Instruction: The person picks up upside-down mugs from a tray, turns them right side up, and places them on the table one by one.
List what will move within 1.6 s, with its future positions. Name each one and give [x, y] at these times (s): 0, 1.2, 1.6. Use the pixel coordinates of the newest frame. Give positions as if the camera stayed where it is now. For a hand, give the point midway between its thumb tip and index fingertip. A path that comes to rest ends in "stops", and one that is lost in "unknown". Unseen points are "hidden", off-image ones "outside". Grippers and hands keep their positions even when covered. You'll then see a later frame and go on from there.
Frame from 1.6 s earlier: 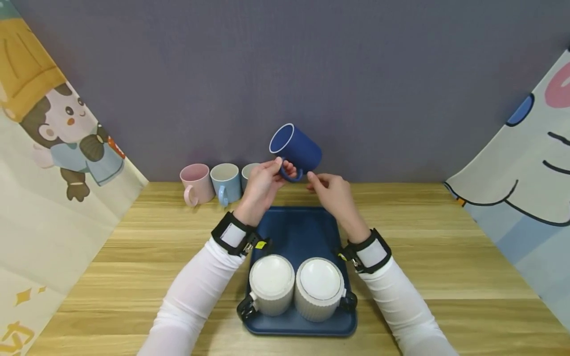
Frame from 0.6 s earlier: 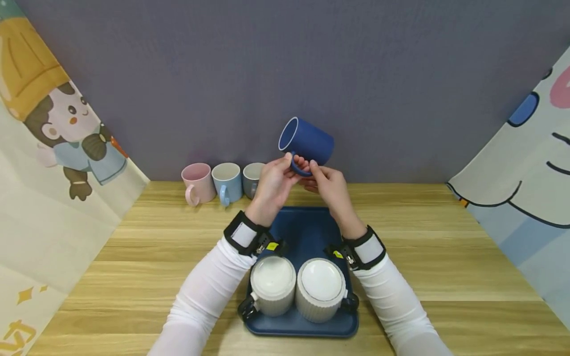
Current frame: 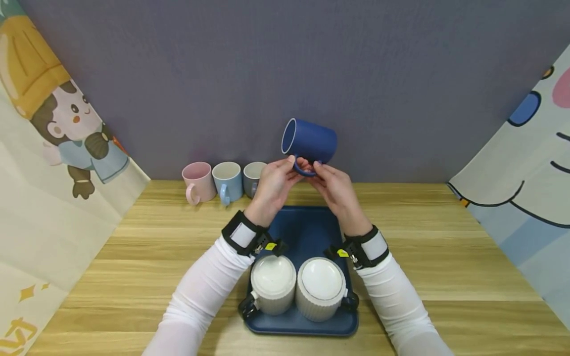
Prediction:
left hand: [302, 157] [302, 161] [288, 163]
right hand: [316, 163] [324, 158] [323, 154]

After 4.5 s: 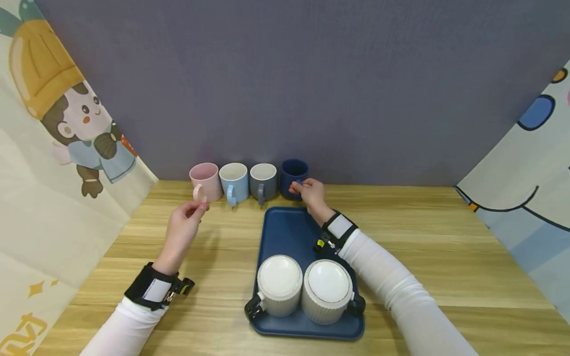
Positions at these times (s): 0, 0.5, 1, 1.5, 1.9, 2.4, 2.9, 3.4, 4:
left hand: [205, 205] [194, 208] [185, 210] [185, 209] [187, 206] [200, 197] [214, 190] [227, 185] [233, 190]
right hand: [297, 184] [296, 186] [294, 186] [293, 187] [293, 188] [306, 183] [319, 193] [331, 219] [333, 259]

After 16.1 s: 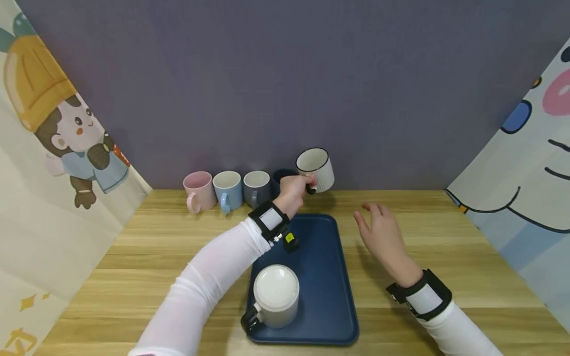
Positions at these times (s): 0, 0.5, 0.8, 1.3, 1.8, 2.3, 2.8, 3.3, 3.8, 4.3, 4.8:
white ribbed mug with black rim and handle: [315, 170] [317, 176] [316, 178] [316, 182] [316, 186] stops
left hand: [318, 175] [321, 181] [321, 185] [322, 189] [321, 192] [320, 192] [321, 192] [312, 194] [286, 186] [266, 200] [256, 224]
right hand: [363, 211] [375, 220] [381, 223] [392, 225] [401, 225] [410, 226] [415, 225] [411, 225] [399, 219] [390, 217] [375, 214]

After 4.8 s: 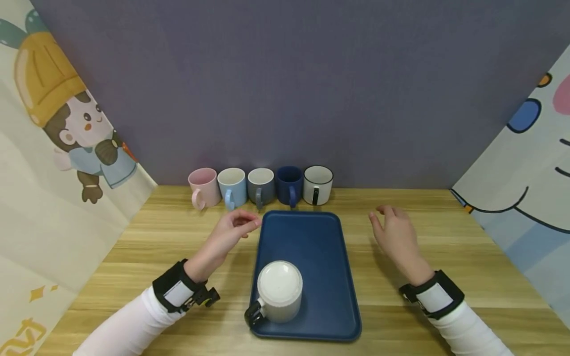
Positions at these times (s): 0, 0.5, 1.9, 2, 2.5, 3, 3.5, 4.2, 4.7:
smooth white mug with black handle: [280, 291] [280, 291] [280, 291] [280, 291] [280, 291] [281, 291] [282, 289] [281, 237] [282, 217]
left hand: [259, 221] [251, 244] [260, 308] [261, 310] [265, 312] [265, 313] [266, 309] [269, 252] [272, 229]
right hand: [380, 213] [371, 213] [347, 213] [346, 213] [339, 213] [329, 211] [328, 211] [334, 202] [332, 201]

